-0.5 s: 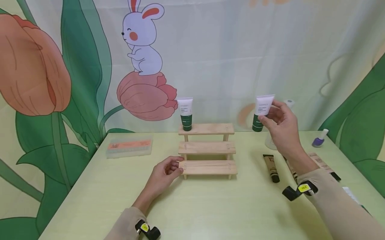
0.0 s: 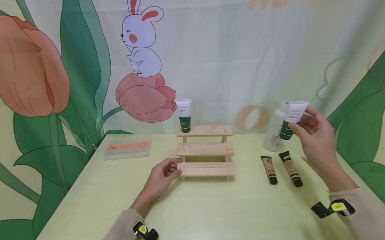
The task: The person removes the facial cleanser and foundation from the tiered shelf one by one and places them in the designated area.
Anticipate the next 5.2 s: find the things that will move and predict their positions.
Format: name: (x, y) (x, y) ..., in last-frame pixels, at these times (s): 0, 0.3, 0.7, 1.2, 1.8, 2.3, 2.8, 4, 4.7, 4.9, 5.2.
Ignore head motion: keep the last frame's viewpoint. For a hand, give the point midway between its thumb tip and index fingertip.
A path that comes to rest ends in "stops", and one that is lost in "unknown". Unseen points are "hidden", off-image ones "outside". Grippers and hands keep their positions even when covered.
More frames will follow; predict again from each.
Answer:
white and green facial cleanser tube: (293, 120) (311, 127) (322, 143) (331, 167) (327, 199) (323, 212) (318, 215) (305, 205) stops
right hand: (285, 116) (302, 123) (313, 137) (319, 159) (315, 180) (310, 190) (304, 192) (313, 174) (269, 136) (256, 130) (237, 123)

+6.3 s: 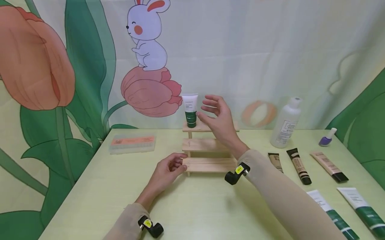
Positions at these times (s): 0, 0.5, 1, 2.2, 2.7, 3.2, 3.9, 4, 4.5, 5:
white and green facial cleanser tube: (190, 111) (190, 110) (190, 110) (217, 105) (245, 111) (265, 112) (304, 123) (306, 129) (307, 164) (302, 187)
right hand: (201, 106) (192, 109) (192, 109) (217, 104) (242, 109) (260, 110) (298, 121) (300, 127) (300, 155) (294, 174)

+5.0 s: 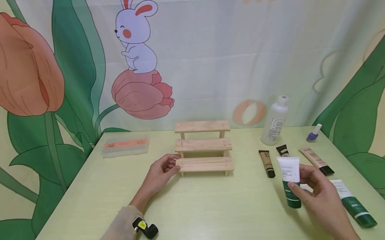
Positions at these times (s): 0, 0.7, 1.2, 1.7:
white and green facial cleanser tube: (291, 182) (281, 198) (281, 203) (283, 203)
right hand: (283, 170) (272, 182) (271, 186) (275, 184)

